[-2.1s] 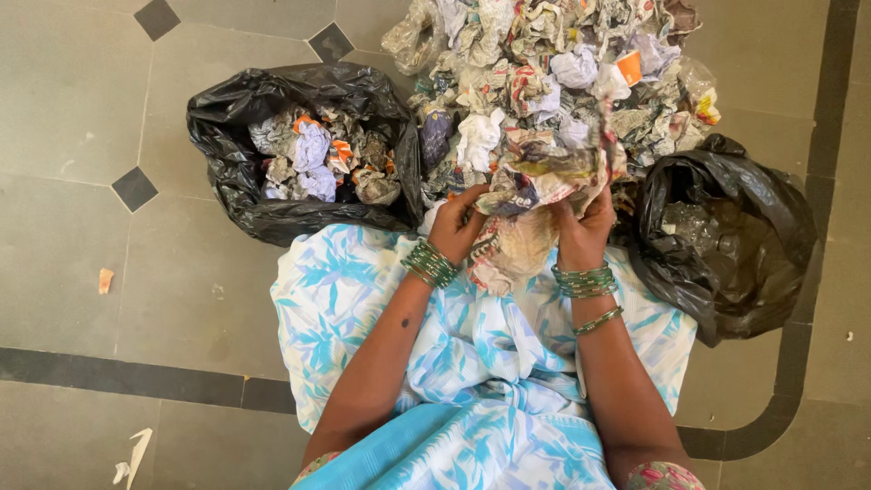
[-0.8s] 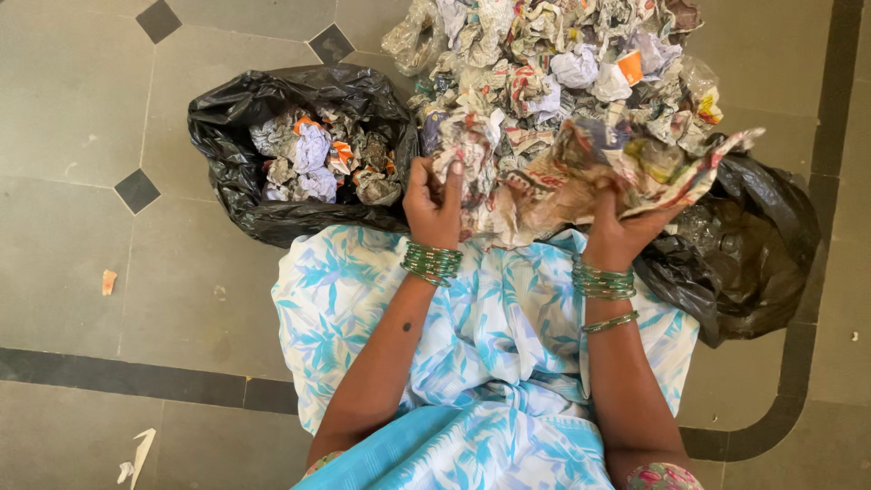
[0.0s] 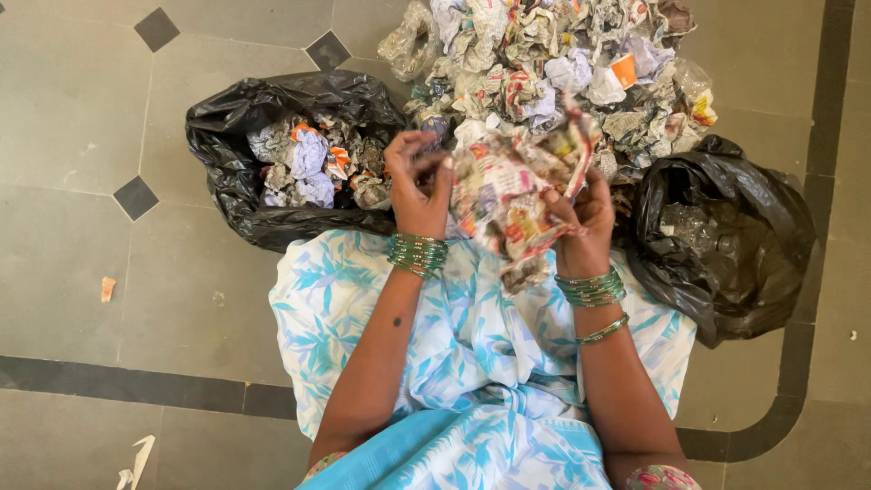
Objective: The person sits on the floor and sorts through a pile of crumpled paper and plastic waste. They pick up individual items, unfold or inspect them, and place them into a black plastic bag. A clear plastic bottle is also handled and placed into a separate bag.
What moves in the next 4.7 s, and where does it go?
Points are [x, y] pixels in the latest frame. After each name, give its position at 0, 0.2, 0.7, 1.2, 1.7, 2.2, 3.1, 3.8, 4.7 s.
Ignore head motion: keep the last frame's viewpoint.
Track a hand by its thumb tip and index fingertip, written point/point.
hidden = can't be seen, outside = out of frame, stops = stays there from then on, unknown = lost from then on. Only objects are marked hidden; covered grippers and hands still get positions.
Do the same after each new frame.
printed newspaper sheet: [520, 197] [531, 174] [491, 157] [490, 198] [515, 200] [539, 190] [487, 220] [507, 242] [483, 242]
left hand: [447, 161]/[419, 139] [489, 179]/[490, 157] [474, 183]/[486, 170] [494, 227]/[498, 229] [471, 223]/[469, 205] [525, 239]/[523, 198] [482, 204]/[463, 169] [489, 212]/[511, 198] [464, 205]/[488, 191]
right hand: [551, 196]/[574, 163] [563, 186]/[601, 150] [505, 229]/[529, 169] [495, 247]/[509, 169] [551, 203]/[558, 184] [553, 200]/[568, 181] [487, 246]/[493, 198] [500, 250]/[502, 208] [511, 215]/[490, 234]

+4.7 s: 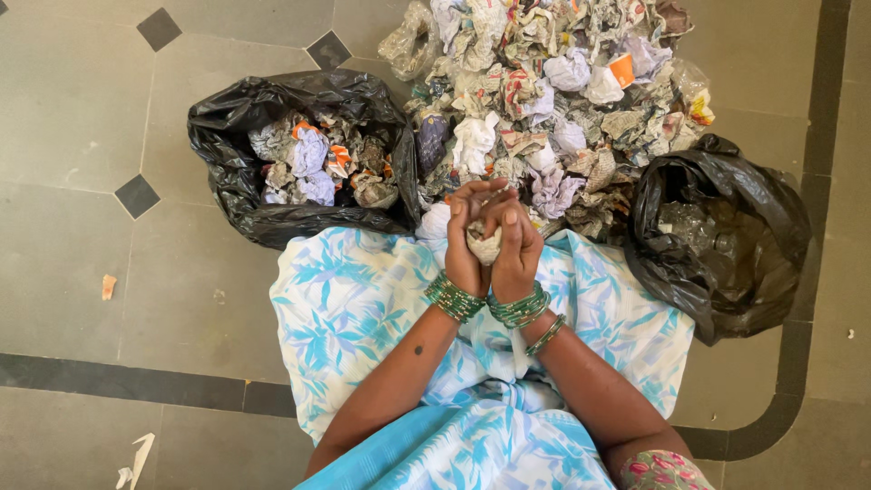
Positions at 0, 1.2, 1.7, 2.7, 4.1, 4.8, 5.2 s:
printed newspaper sheet: [483, 241] [449, 229] [474, 212] [381, 184] [350, 179] stops
left hand: [463, 205]/[488, 190] [426, 196]/[438, 180] [443, 199]/[461, 182] [402, 228]/[385, 211] [460, 210]/[450, 195] [473, 227]/[465, 185] [472, 221]/[466, 180]
right hand: [511, 214]/[490, 233] [430, 233]/[428, 199] [452, 200]/[456, 200] [385, 162]/[385, 145] [503, 204]/[506, 180] [488, 179]/[489, 163] [509, 181]/[516, 168]

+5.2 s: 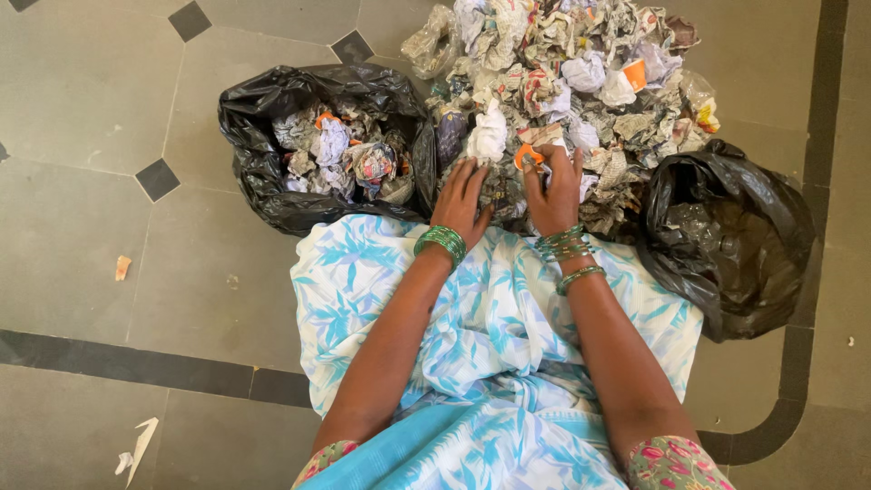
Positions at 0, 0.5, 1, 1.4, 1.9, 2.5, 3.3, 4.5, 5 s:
crushed orange and white paper cup: [532, 152] [499, 180] [496, 189] [495, 171] [501, 159] [502, 169] [464, 146] [399, 112] [399, 112]
left hand: [488, 207]/[484, 165] [495, 203]/[498, 163] [502, 204]/[498, 165] [503, 183]/[484, 137] [495, 175]/[503, 142] [498, 173]/[495, 167] [474, 166]/[432, 133] [530, 207]/[531, 198] [543, 275]/[537, 266]
right hand: [527, 165]/[535, 153] [496, 192]/[502, 173] [499, 196]/[515, 194] [493, 181]/[493, 169] [502, 160]/[492, 165] [505, 165]/[506, 157] [464, 156]/[464, 138] [619, 128]/[618, 118] [556, 146]/[556, 130]

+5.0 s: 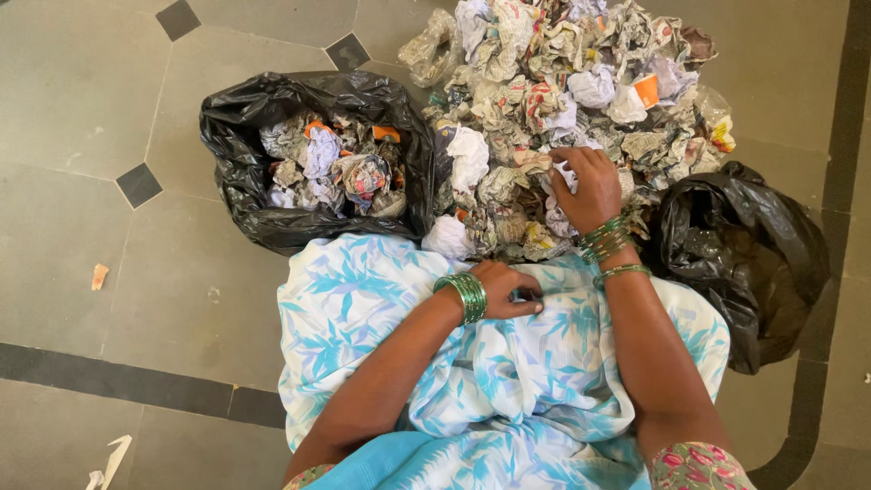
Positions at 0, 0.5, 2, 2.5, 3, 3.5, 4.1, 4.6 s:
lavender-white lined paper sheet: [446, 237] [446, 237] [508, 208] [517, 188] [511, 195] [491, 186] [509, 192] [531, 187]
left hand: [538, 307]/[532, 296] [535, 305]/[523, 292] [508, 200]/[493, 185] [493, 188]/[489, 177] [502, 207]/[489, 171] [458, 172]/[465, 175] [497, 191]/[492, 176] [491, 188]/[487, 149]
right hand: [554, 172]/[554, 155] [479, 219]/[478, 190] [538, 191]/[520, 187] [527, 194]/[534, 178] [525, 195]/[532, 188] [524, 197]/[525, 171] [522, 214]/[530, 194] [571, 187]/[578, 162]

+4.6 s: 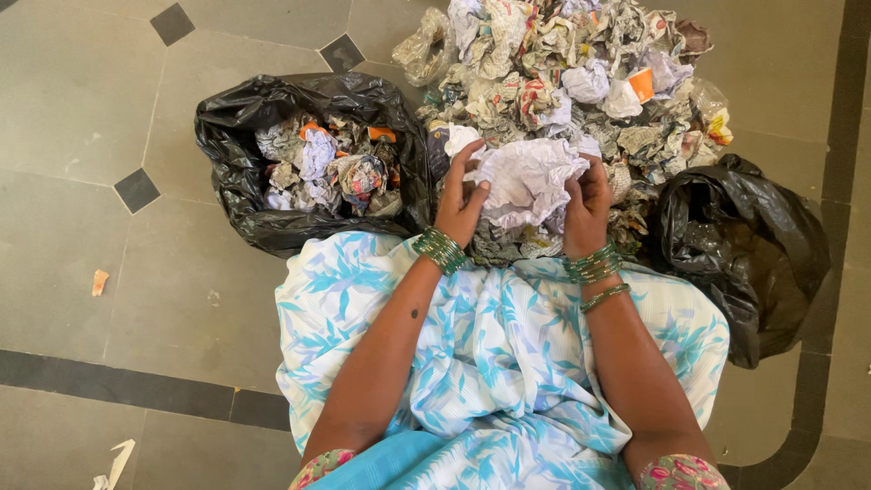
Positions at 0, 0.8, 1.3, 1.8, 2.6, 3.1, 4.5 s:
lavender-white lined paper sheet: [525, 181] [518, 161] [521, 165] [523, 140] [550, 197] [547, 177] [517, 215]
left hand: [485, 183]/[481, 144] [508, 201]/[499, 158] [471, 175]/[472, 159] [405, 151]/[423, 163] [471, 168]/[472, 134] [409, 142]/[410, 124] [487, 197]/[492, 171]
right hand: [566, 181]/[572, 154] [527, 197]/[551, 151] [556, 174]/[568, 158] [619, 171]/[629, 154] [644, 156]/[644, 152] [685, 148]/[671, 147] [538, 211]/[570, 159]

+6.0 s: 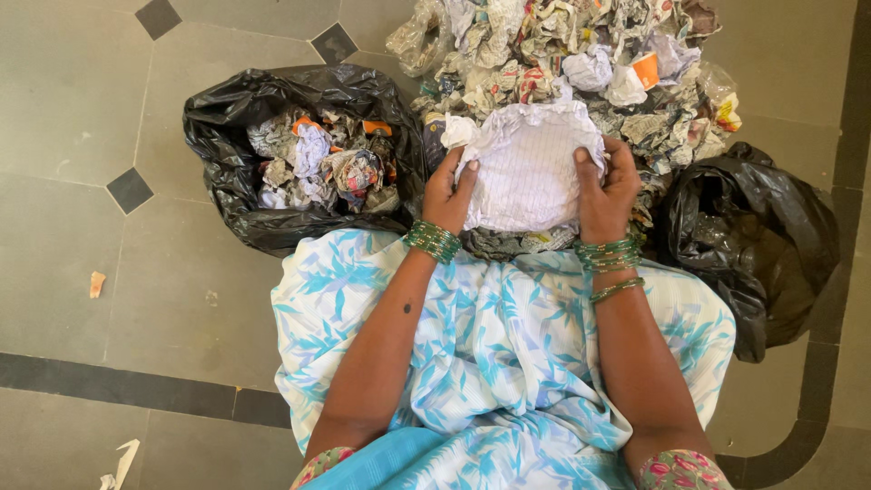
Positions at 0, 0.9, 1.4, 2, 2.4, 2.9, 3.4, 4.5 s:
lavender-white lined paper sheet: [528, 169] [530, 182] [516, 171] [523, 178] [517, 183] [491, 195] [517, 193] [488, 211]
left hand: [475, 165]/[471, 143] [454, 167]/[465, 161] [479, 166]/[453, 140] [521, 209]/[520, 169] [495, 184]/[502, 156] [475, 177]/[479, 156] [501, 182]/[517, 179] [473, 176]/[483, 164]
right hand: [578, 152]/[591, 141] [591, 179]/[581, 165] [533, 193]/[548, 141] [532, 193]/[544, 162] [515, 193]/[541, 157] [483, 225]/[469, 184] [520, 181]/[517, 174] [485, 208]/[486, 211]

